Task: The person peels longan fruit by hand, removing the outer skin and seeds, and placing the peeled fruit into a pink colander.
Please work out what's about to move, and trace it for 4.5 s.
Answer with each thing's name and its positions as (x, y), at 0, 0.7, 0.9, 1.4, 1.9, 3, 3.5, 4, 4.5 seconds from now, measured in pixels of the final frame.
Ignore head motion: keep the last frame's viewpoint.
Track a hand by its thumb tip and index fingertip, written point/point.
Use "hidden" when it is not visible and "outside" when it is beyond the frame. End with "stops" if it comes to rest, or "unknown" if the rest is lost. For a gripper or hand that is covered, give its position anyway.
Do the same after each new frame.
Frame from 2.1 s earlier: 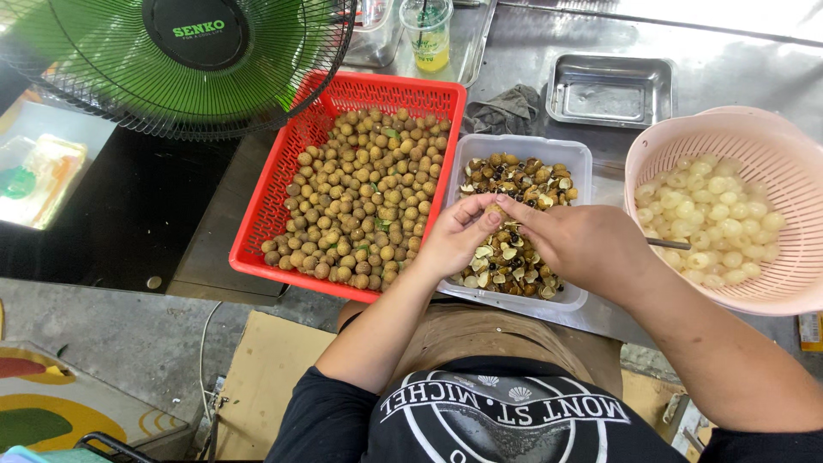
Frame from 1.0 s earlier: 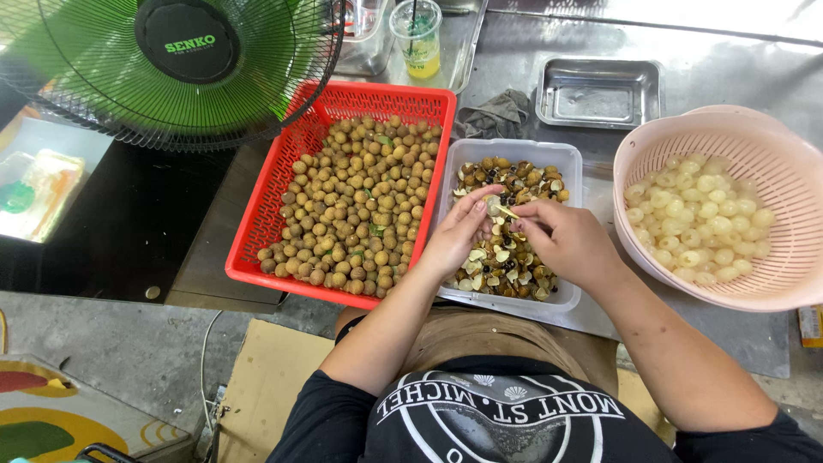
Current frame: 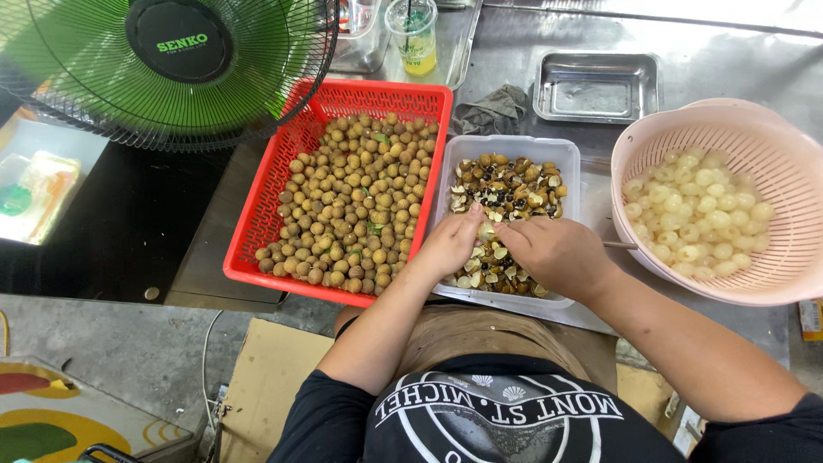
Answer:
small metal pitting knife: (612, 244) (508, 231) (519, 239) (520, 235) (520, 231) hidden hidden hidden hidden
longan fruit: (486, 230) (487, 220) (485, 220) (496, 218) (492, 211) (524, 223) hidden hidden hidden
longan fruit: hidden hidden hidden hidden hidden hidden hidden (392, 150) (474, 215)
left hand: (477, 204)/(485, 226) (470, 202)/(490, 223) (473, 204)/(490, 227) (487, 223)/(494, 208) (478, 209)/(485, 198) (484, 210)/(481, 202) (366, 167)/(365, 145) (389, 162)/(390, 144) (460, 218)/(476, 198)
right hand: (510, 243)/(500, 227) (499, 225)/(506, 242) (501, 225)/(505, 239) (502, 221)/(504, 213) (507, 229)/(510, 228) (538, 222)/(540, 214) (698, 240)/(706, 231) (585, 273)/(569, 253) (506, 255)/(484, 215)

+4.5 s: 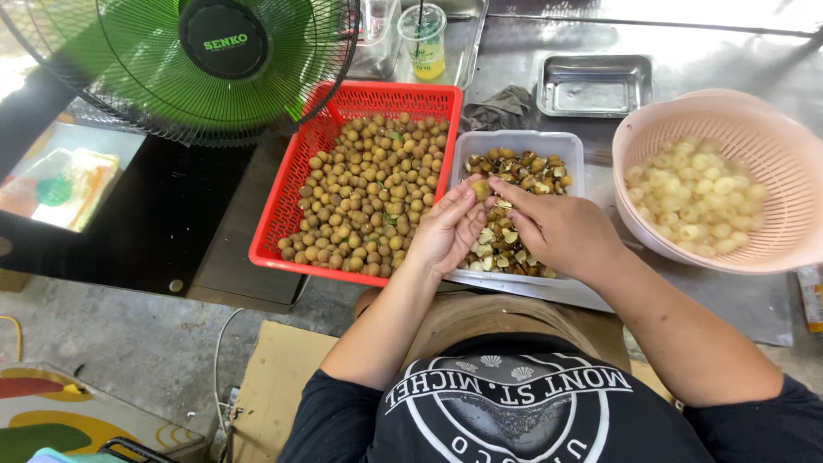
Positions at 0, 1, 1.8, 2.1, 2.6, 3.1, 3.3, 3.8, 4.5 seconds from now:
small metal pitting knife: hidden hidden (613, 217) (576, 204) (525, 186) (518, 177) (613, 214) (619, 205) (521, 190)
longan fruit: (481, 189) (498, 227) (499, 182) (495, 203) (495, 174) (502, 175) (502, 181) (503, 191) (487, 198)
left hand: (467, 191)/(482, 174) (491, 230)/(498, 218) (493, 190)/(499, 178) (486, 193)/(493, 185) (488, 180)/(490, 163) (498, 183)/(502, 159) (494, 183)/(501, 168) (487, 180)/(500, 190) (470, 175)/(487, 203)
right hand: (512, 218)/(491, 182) (523, 194)/(517, 179) (518, 193)/(499, 169) (524, 174)/(518, 168) (522, 188)/(517, 181) (518, 183)/(517, 173) (515, 189)/(520, 184) stops

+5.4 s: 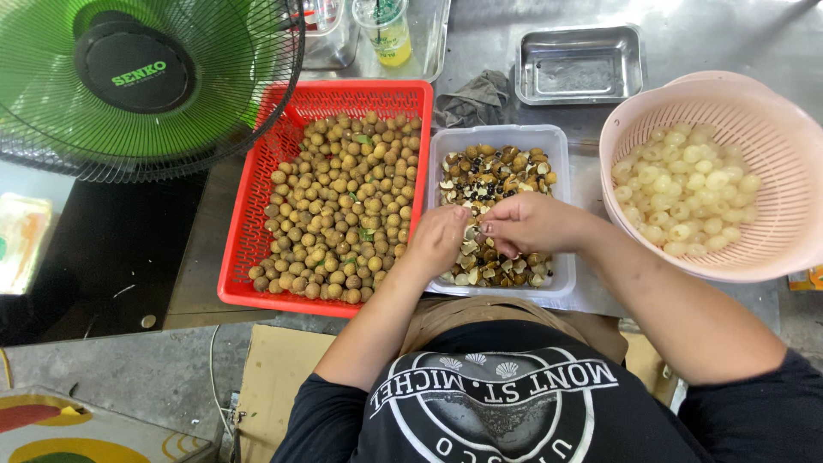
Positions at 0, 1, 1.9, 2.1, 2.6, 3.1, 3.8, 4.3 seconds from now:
small metal pitting knife: (486, 225) hidden hidden hidden hidden hidden (606, 238) (621, 231)
longan fruit: (471, 229) (473, 201) (505, 222) (505, 228) (526, 217) hidden hidden hidden
left hand: (460, 205)/(462, 228) (465, 211)/(469, 190) (498, 218)/(502, 205) (498, 224)/(496, 200) (484, 210)/(492, 204) (357, 171)/(354, 168) (441, 187)/(458, 169) (452, 195)/(466, 178)
right hand: (484, 228)/(485, 242) (491, 209)/(490, 197) (509, 238)/(507, 205) (503, 238)/(498, 218) (536, 223)/(545, 213) (606, 220)/(596, 202) (488, 219)/(468, 180) (494, 221)/(463, 186)

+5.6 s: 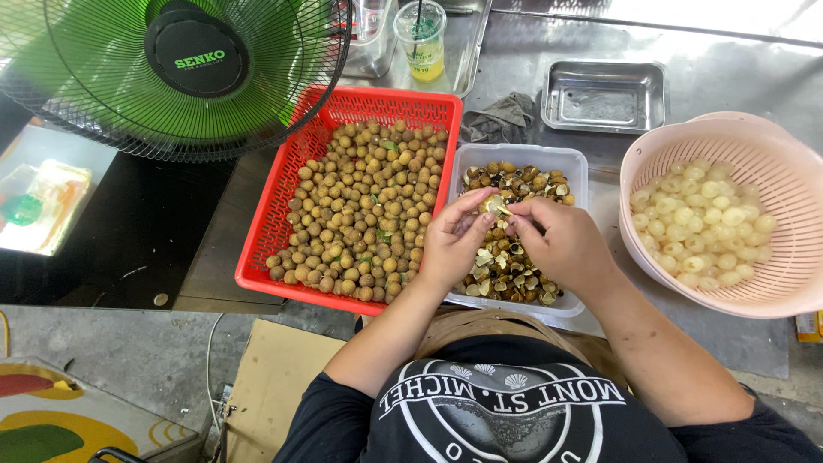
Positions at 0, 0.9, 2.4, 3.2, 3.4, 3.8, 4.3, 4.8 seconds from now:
small metal pitting knife: (519, 216) (623, 242) hidden hidden hidden hidden hidden hidden
left hand: (489, 216)/(490, 189) (489, 220)/(494, 209) (486, 221)/(492, 195) (487, 230)/(493, 213) (480, 218)/(485, 205) (486, 219)/(482, 196) (380, 203)/(379, 190) (365, 197)/(363, 186)
right hand: (515, 221)/(509, 210) (515, 232)/(520, 229) (502, 218)/(505, 205) (507, 214)/(513, 213) (510, 219)/(513, 220) (520, 235)/(517, 224) (484, 298)/(470, 294) (476, 274)/(465, 263)

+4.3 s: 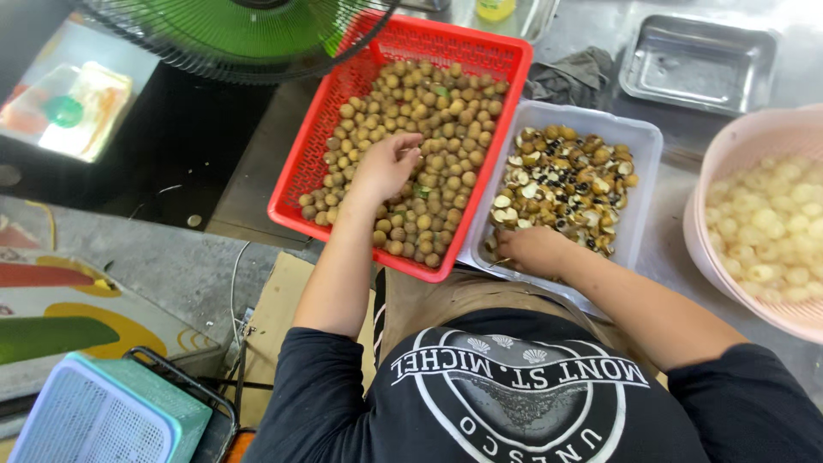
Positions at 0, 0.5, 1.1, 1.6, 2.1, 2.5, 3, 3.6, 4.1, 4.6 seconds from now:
small metal pitting knife: hidden hidden hidden hidden (579, 205) (584, 215) (602, 192) (605, 196) (742, 232) hidden
longan fruit: hidden hidden hidden (523, 216) (560, 164) (572, 164) (585, 168) hidden hidden hidden
longan fruit: hidden hidden hidden hidden hidden hidden (536, 185) (538, 164) (549, 176) (552, 185)
left hand: (419, 151)/(419, 136) (403, 143)/(402, 130) (407, 134)/(408, 124) (447, 112)/(456, 96) (441, 96)/(456, 94) (512, 151)/(525, 151) (557, 187)/(561, 169) (532, 173)/(554, 147) (537, 183)/(552, 160) (539, 189)/(559, 171)
right hand: (516, 264)/(501, 259) (512, 239)/(501, 226) (513, 254)/(497, 248) (521, 219)/(517, 210) (568, 162)/(548, 153) (589, 154)/(560, 164) (570, 181)/(566, 180) (609, 196)/(590, 171) (584, 202)/(556, 161) (582, 180)/(567, 156)

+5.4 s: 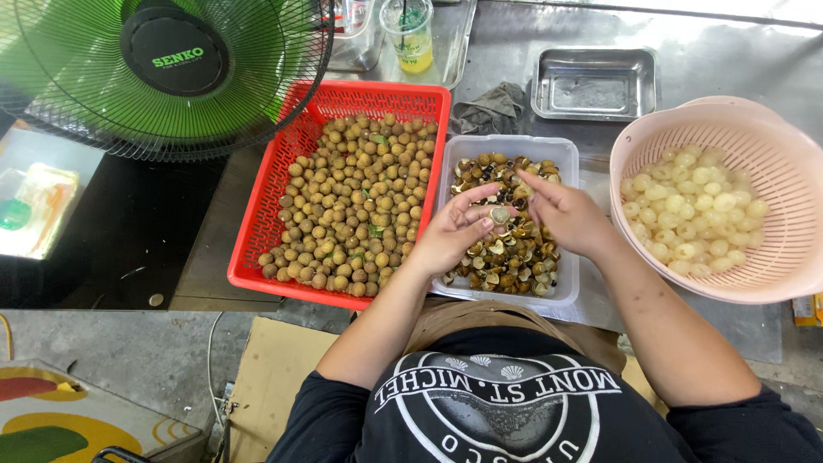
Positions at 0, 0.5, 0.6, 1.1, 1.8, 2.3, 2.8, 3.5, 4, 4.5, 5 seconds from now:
small metal pitting knife: hidden (512, 213) (512, 213) (509, 215) (623, 247) (619, 239) (509, 234) (520, 254) (527, 268) (537, 228) hidden
longan fruit: (499, 215) (490, 196) (490, 197) (493, 207) (496, 221) (490, 233) (488, 230) (500, 215) (489, 197) (508, 229) (538, 224)
left hand: (489, 221)/(495, 188) (488, 211)/(487, 185) (488, 211)/(487, 185) (489, 212)/(497, 190) (488, 214)/(496, 211) (487, 207)/(484, 244) (480, 206)/(490, 238) (494, 226)/(501, 203) (480, 206)/(484, 188) (502, 225)/(506, 214) (499, 210)/(507, 202)
right hand: (531, 199)/(518, 168) (516, 221)/(516, 211) (516, 219)/(516, 210) (511, 223)/(518, 214) (512, 229)/(527, 228) (521, 244)/(523, 237) (510, 234)/(512, 242) (508, 218)/(507, 211) (528, 203)/(523, 206) (512, 231)/(513, 218) (556, 231)/(557, 225)

